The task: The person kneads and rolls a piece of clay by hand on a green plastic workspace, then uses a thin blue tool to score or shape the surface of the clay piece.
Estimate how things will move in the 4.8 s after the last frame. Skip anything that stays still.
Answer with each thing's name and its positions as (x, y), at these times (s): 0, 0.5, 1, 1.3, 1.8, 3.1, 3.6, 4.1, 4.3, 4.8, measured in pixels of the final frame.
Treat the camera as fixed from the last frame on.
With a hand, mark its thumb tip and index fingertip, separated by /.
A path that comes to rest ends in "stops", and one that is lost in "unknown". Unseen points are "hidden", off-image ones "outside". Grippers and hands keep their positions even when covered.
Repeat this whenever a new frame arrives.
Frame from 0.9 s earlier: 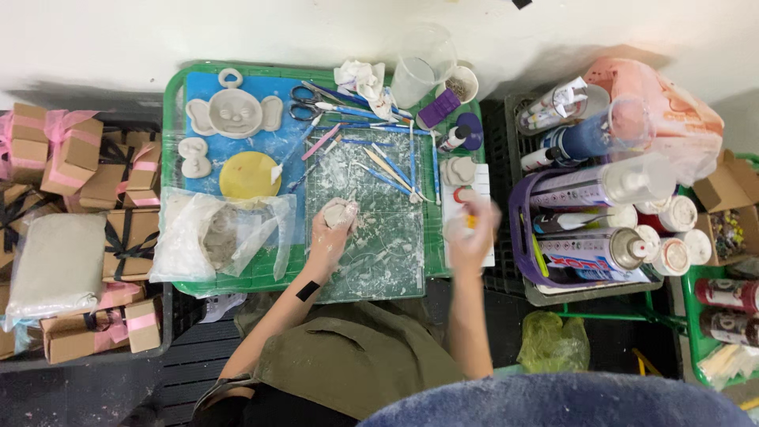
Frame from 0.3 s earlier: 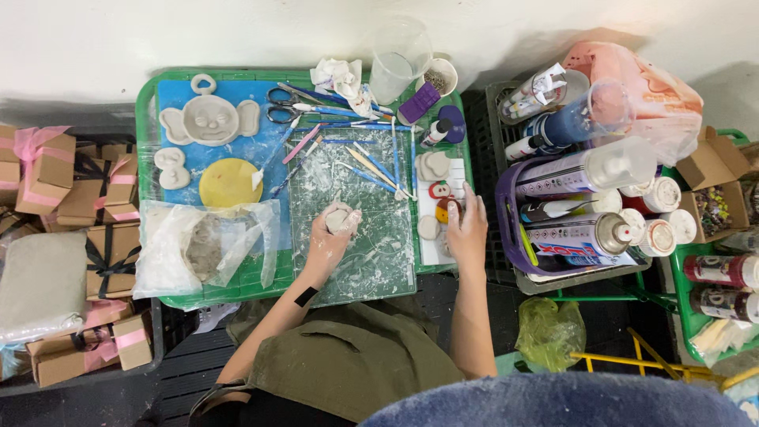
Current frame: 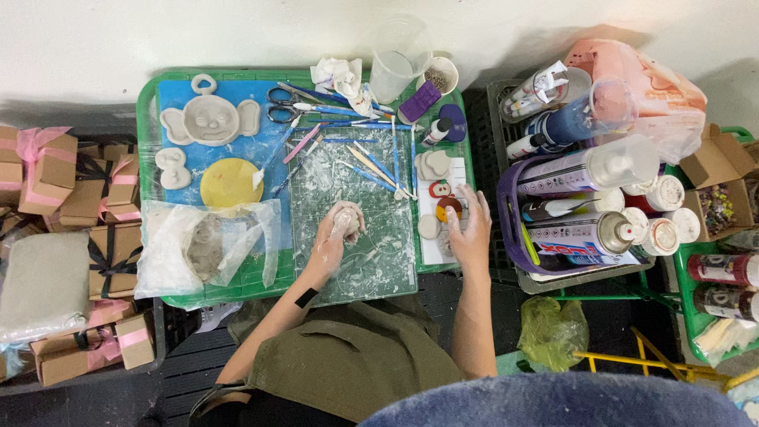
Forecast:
lump of grey clay: (346, 221) (340, 220) (339, 221) (340, 221) (340, 222) (379, 245) (372, 233) (353, 254) (355, 251) (351, 245)
left hand: (348, 213)/(359, 217) (343, 215)/(351, 215) (343, 216)/(350, 216) (344, 216)/(351, 217) (343, 216)/(350, 217) (366, 253)/(358, 211) (337, 252)/(335, 232) (354, 273)/(352, 240) (352, 267)/(351, 236) (349, 258)/(347, 236)
right hand: (449, 210)/(466, 185) (418, 242)/(430, 213) (428, 246)/(436, 216) (429, 248)/(435, 221) (437, 242)/(449, 215) (396, 213)/(387, 242) (376, 238)/(369, 217) (355, 257)/(356, 250) (358, 255)/(360, 244) (362, 242)/(358, 233)

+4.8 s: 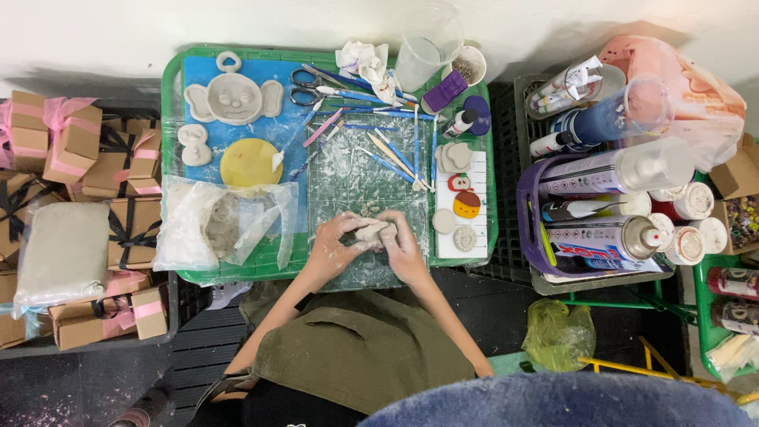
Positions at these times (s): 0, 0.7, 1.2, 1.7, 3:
lump of grey clay: (372, 232) (379, 233) (379, 245) (377, 231) (262, 226)
left hand: (370, 245)/(369, 222) (370, 236)/(366, 212) (381, 252)/(376, 220) (376, 245)/(374, 209) (273, 243)/(265, 220)
right hand: (383, 230)/(380, 220) (371, 255)/(382, 216) (372, 248)/(373, 225) (376, 240)/(372, 221) (402, 190)/(393, 182)

